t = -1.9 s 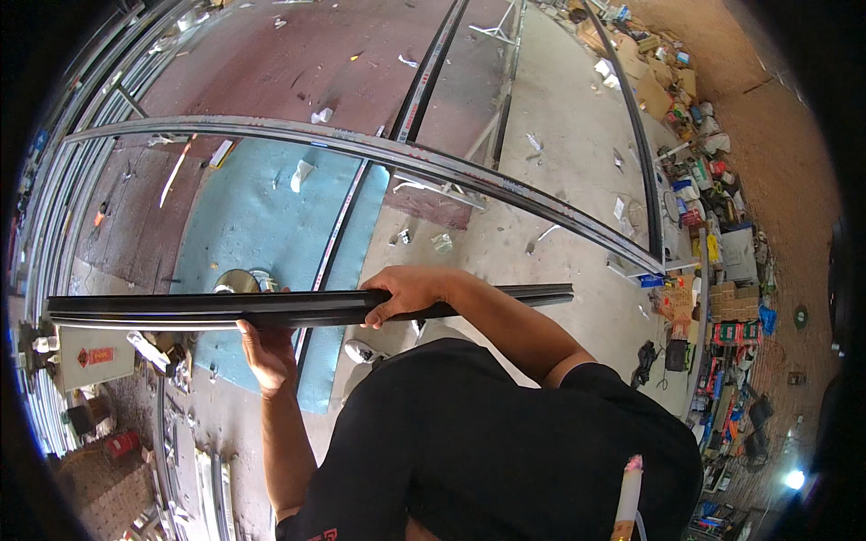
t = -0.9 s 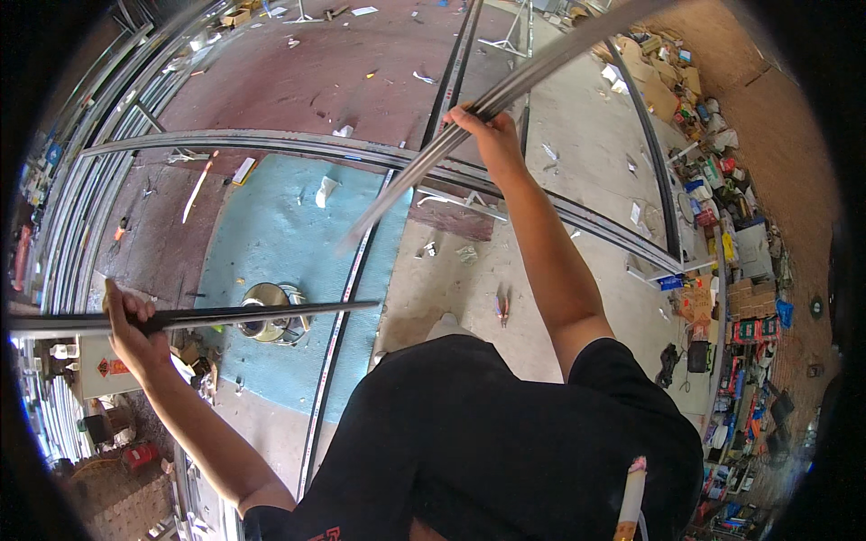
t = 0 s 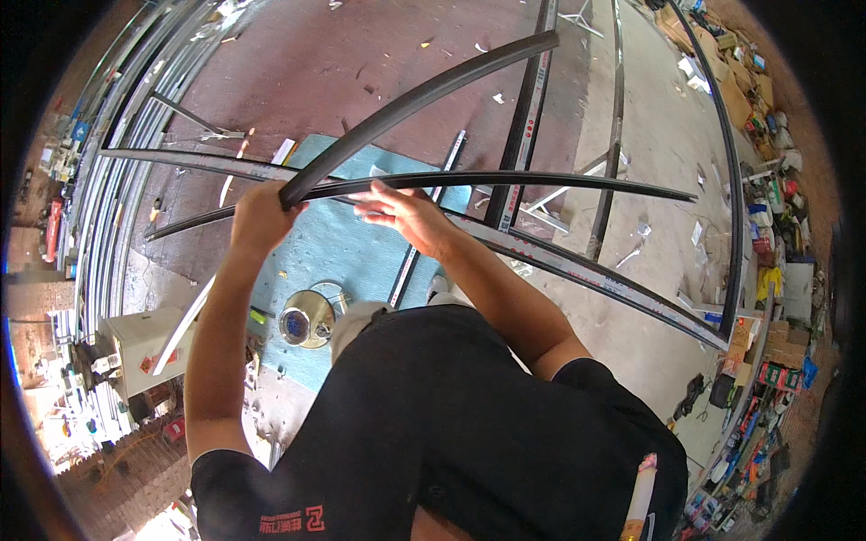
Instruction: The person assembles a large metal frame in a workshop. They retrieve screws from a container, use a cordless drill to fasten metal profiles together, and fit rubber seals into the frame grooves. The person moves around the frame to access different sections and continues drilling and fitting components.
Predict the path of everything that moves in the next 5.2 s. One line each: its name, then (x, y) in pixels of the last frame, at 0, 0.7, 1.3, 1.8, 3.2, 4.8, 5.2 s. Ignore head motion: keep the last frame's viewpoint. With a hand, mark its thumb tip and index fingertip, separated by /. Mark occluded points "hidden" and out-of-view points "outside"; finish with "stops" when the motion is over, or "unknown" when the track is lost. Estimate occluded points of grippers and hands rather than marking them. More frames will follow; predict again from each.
long black profile strip: (406, 181) (380, 184) (328, 212) (330, 211) (313, 203) (349, 135) hidden
long black profile strip: (284, 200) (228, 140) (237, 150) (243, 151) (224, 159) (307, 366) (320, 350)
left hand: (302, 204)/(291, 195) (233, 146)/(225, 140) (237, 166)/(233, 167) (245, 167)/(234, 165) (239, 162)/(226, 170) (315, 357)/(318, 368) (327, 338)/(329, 350)
right hand: (374, 192)/(361, 193) (418, 179)/(442, 177) (353, 192)/(383, 205) (376, 195)/(392, 205) (375, 208)/(384, 194) (374, 283)/(379, 280) (428, 284)/(437, 284)

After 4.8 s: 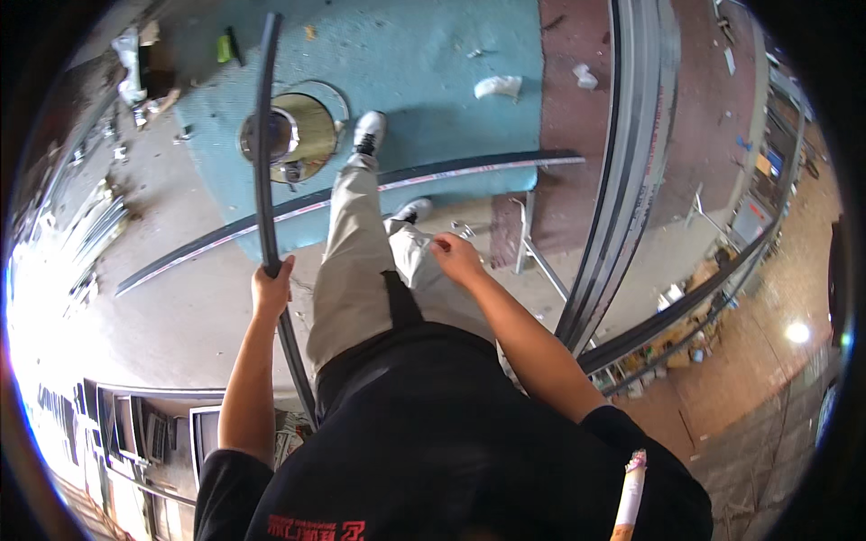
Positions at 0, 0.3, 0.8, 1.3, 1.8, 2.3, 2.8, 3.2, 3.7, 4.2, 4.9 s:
long black profile strip: (271, 260) (305, 253) (285, 259) (271, 216) (305, 208) (318, 159) (351, 78) outside outside hidden hidden
small metal profile offcut: (465, 231) (465, 231) (465, 231) (453, 234) (491, 166) (539, 110) (554, 62) (582, 93) (705, 71) (738, 154) (767, 192)
left hand: (292, 260)/(286, 277) (326, 249)/(316, 264) (306, 262)/(289, 265) (292, 223)/(271, 218) (331, 213)/(299, 209) (344, 165)/(335, 173) (378, 91)/(359, 92) outside outside unknown
right hand: (434, 249)/(436, 243) (443, 255)/(446, 258) (471, 249)/(485, 246) (453, 238)/(459, 243) (494, 173)/(499, 175) (546, 113)/(549, 115) (557, 64)/(560, 66) (584, 95)/(584, 97) (708, 78)/(705, 78) (738, 155)/(735, 157) (769, 198)/(767, 198)

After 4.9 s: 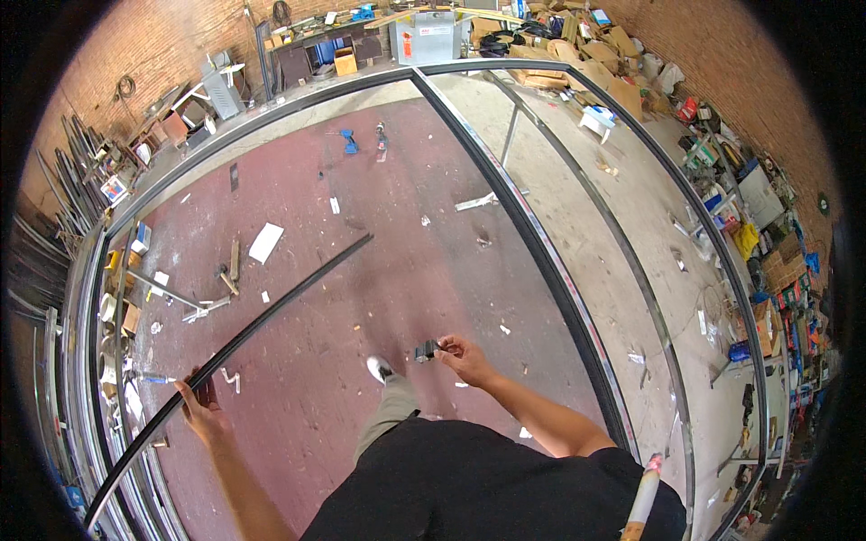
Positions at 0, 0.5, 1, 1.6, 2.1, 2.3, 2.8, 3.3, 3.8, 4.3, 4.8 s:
long black profile strip: (203, 375) (245, 176) (275, 127) (296, 131) (300, 134) (311, 106) (314, 110) (319, 109) stops
small metal profile offcut: (428, 352) (433, 220) (388, 118) (371, 94) (370, 90) (371, 92) (375, 97) (380, 97) (381, 92) (381, 91) (387, 85)
left hand: (177, 384)/(189, 376) (229, 173)/(237, 174) (257, 121)/(265, 127) (272, 125)/(279, 130) (270, 123)/(277, 132) (270, 122)/(277, 131) (270, 124)/(276, 134) (275, 123)/(282, 131) stops
right hand: (438, 355)/(439, 349) (441, 221)/(442, 223) (397, 117)/(398, 118) (377, 92)/(378, 95) (377, 87)/(377, 90) (378, 89)/(378, 92) (380, 94)/(380, 97) (386, 94)/(386, 97) (389, 88)/(388, 91) (388, 87)/(387, 91) (395, 81)/(394, 84)

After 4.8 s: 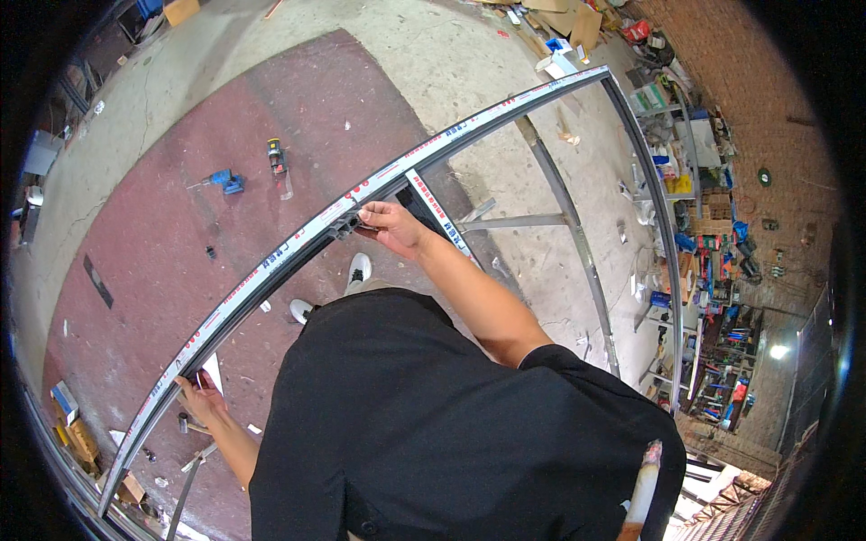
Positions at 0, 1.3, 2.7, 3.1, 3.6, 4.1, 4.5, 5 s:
long black profile strip: (227, 329) (265, 295) (181, 367) (150, 410) (152, 436) (144, 447) (134, 458) (117, 463)
small metal profile offcut: (345, 226) (337, 229) (350, 222) (282, 281) (272, 279) (278, 270) (228, 333) (293, 382)
left hand: (177, 378)/(185, 367) (315, 252)/(290, 240) (215, 347)/(195, 339) (220, 342)/(200, 335) (195, 367)/(175, 355) (165, 400)/(150, 392) (165, 407)/(153, 394) (117, 466)/(112, 454)
right hand: (363, 212)/(358, 216) (356, 213)/(350, 216) (363, 211)/(354, 214) (297, 271)/(284, 270) (280, 271)/(272, 271) (290, 268)/(279, 265) (234, 334)/(227, 323) (301, 384)/(298, 382)

